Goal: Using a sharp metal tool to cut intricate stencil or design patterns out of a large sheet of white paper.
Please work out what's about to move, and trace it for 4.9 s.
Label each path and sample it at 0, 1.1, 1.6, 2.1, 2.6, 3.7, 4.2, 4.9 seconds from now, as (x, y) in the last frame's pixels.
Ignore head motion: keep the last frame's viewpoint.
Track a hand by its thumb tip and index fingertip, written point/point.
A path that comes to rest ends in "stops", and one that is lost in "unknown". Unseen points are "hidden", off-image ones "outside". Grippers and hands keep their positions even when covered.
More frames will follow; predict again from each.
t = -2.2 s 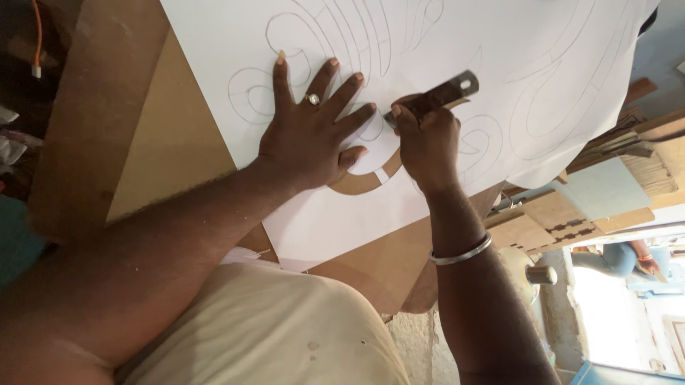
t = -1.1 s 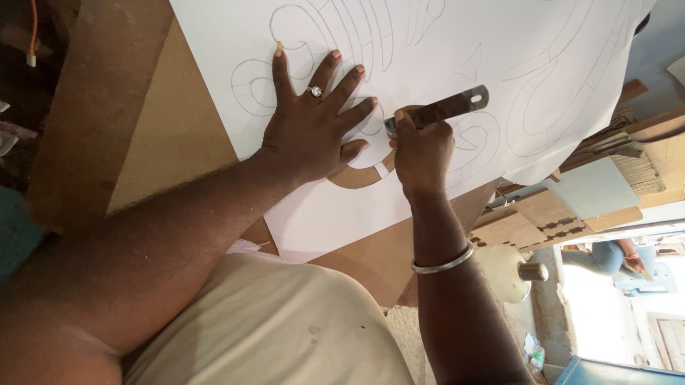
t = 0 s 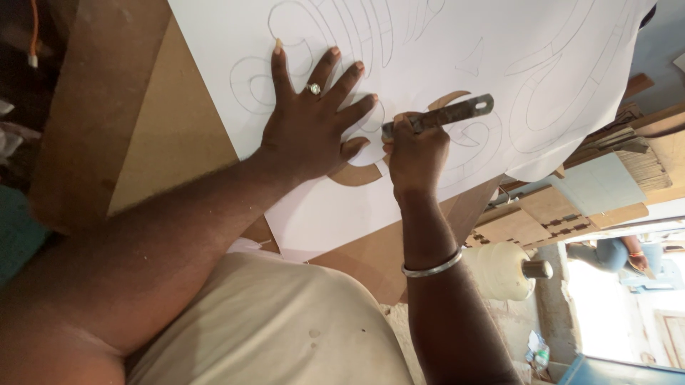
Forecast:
flat metal cutting blade: (440, 117) (439, 150) (438, 154) (437, 153) (435, 154) (431, 152) (437, 156) (438, 87)
curled paper cutout with round end: hidden hidden (364, 110) (363, 106) (355, 81) hidden (352, 266) (352, 266)
left hand: (365, 145)/(370, 98) (362, 113)/(387, 90) (350, 122)/(379, 96) (353, 112)/(375, 92) (351, 91)/(343, 85) (374, 289)/(384, 253) (337, 129)/(354, 86) (348, 116)/(356, 94)
right hand: (402, 118)/(396, 121) (408, 132)/(402, 128) (406, 137)/(401, 132) (405, 136)/(400, 131) (402, 137)/(397, 132) (400, 134)/(401, 127) (401, 138)/(404, 129) (395, 87)/(396, 80)

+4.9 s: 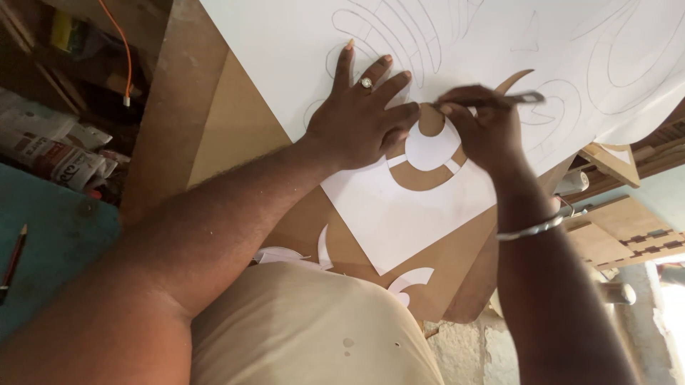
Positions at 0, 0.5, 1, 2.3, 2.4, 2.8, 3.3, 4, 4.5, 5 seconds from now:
flat metal cutting blade: (492, 101) (470, 75) (471, 75) (454, 78) (455, 77) (485, 71) (554, 157) (573, 127) (567, 119) (571, 109)
left hand: (403, 134)/(411, 113) (402, 130)/(412, 106) (404, 132)/(412, 107) (406, 129)/(416, 105) (405, 128)/(416, 105) (403, 131)/(415, 107) (414, 142)/(424, 91) (437, 157)/(451, 106) stops
right hand: (448, 103)/(450, 97) (434, 94)/(433, 90) (435, 95)/(433, 91) (432, 93)/(429, 91) (435, 94)/(431, 89) (442, 96)/(441, 95) (518, 136)/(509, 133) (535, 111)/(528, 111) (530, 104)/(522, 105) (527, 103)/(522, 102)

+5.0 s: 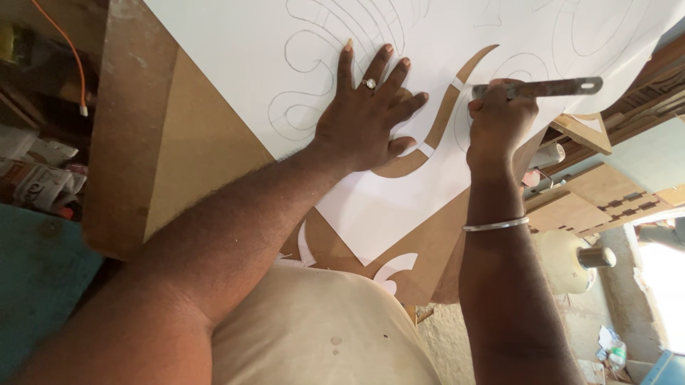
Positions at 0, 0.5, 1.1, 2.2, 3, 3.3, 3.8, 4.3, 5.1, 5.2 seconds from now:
flat metal cutting blade: (537, 89) (532, 92) (524, 97) (518, 100) (514, 106) (512, 108) (512, 106) (513, 108) (508, 114) (506, 117)
right hand: (496, 85)/(491, 85) (491, 90)/(488, 89) (481, 98)/(476, 100) (475, 108)/(470, 113) (472, 117)/(469, 123) (471, 120)/(468, 126) (470, 121)/(468, 128) (473, 121)/(470, 126) (474, 132)/(469, 134) (472, 136)/(468, 137)

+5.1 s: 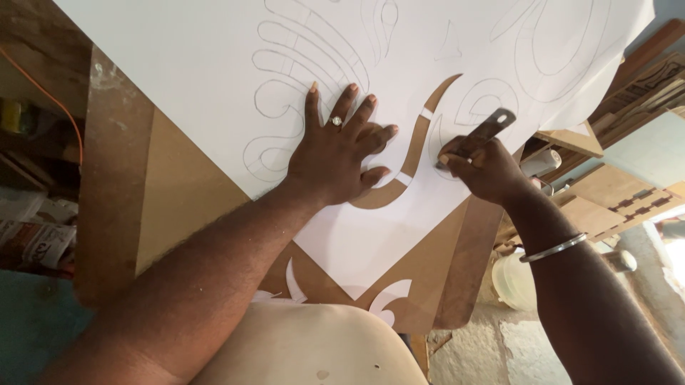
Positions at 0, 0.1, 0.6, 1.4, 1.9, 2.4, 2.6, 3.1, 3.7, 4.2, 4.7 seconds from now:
flat metal cutting blade: (477, 137) (476, 140) (470, 147) (504, 116) (497, 109) (491, 106) (491, 106) (486, 113) (480, 121) stops
right hand: (447, 157)/(444, 159) (446, 161)/(444, 162) (444, 169)/(442, 166) (463, 115)/(458, 117) (460, 109)/(454, 112) (453, 112)/(448, 122) (452, 115)/(448, 126) (449, 124)/(444, 130) (447, 135)/(444, 141) (446, 144)/(445, 150) (449, 149)/(449, 150)

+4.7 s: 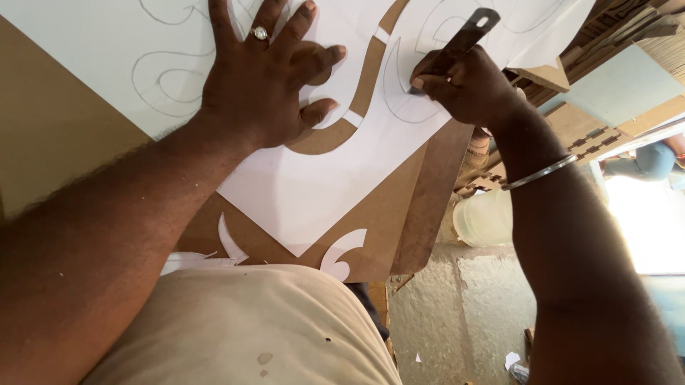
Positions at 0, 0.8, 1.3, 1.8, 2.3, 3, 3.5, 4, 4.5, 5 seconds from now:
flat metal cutting blade: (455, 50) (488, 90) (473, 109) (463, 106) (448, 121) (449, 135) (447, 132) (452, 132) (462, 156) (459, 158)
pointed crescent paper cutout: hidden (384, 84) (384, 84) (384, 84) (384, 84) (384, 84) (393, 95) (401, 106) (409, 117) (418, 118)
left hand: (334, 109)/(333, 53) (332, 109)/(330, 59) (333, 109)/(328, 58) (347, 129)/(350, 66) (348, 130)/(352, 67) (372, 125)/(383, 66) (385, 124)/(402, 89) (387, 127)/(403, 88) (404, 122)/(399, 102) (403, 98)/(391, 105)
right hand: (419, 81)/(418, 84) (435, 89)/(432, 90) (436, 96)/(426, 101) (423, 95)/(417, 100) (407, 115)/(396, 121) (413, 122)/(408, 118) (414, 119)/(408, 116) (417, 118)/(408, 119) (431, 130)/(425, 121) (430, 133)/(428, 125)

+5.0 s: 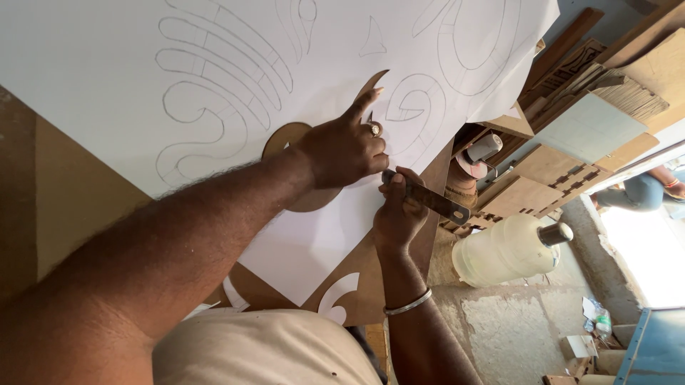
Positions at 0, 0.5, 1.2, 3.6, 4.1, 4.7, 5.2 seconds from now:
flat metal cutting blade: (426, 197) (425, 196) (422, 193) (329, 241) (342, 219) (350, 210) (348, 202)
large white stencil sheet: (321, 68) (321, 68) (321, 68) (258, 63) (250, 75) (235, 99) (234, 105)
pointed crescent paper cutout: (381, 169) (376, 168) (355, 223) hidden hidden hidden hidden
left hand: (370, 152)/(361, 158) (381, 153)/(371, 152) (358, 230)/(348, 220) outside (260, 231)/(263, 181) (265, 218)/(255, 167) (259, 215)/(255, 168)
right hand: (398, 177)/(397, 170) (397, 178)/(393, 172) (395, 177)/(393, 170) (334, 218)/(323, 188) (355, 204)/(344, 169) (324, 196)/(318, 189) (323, 190)/(316, 191)

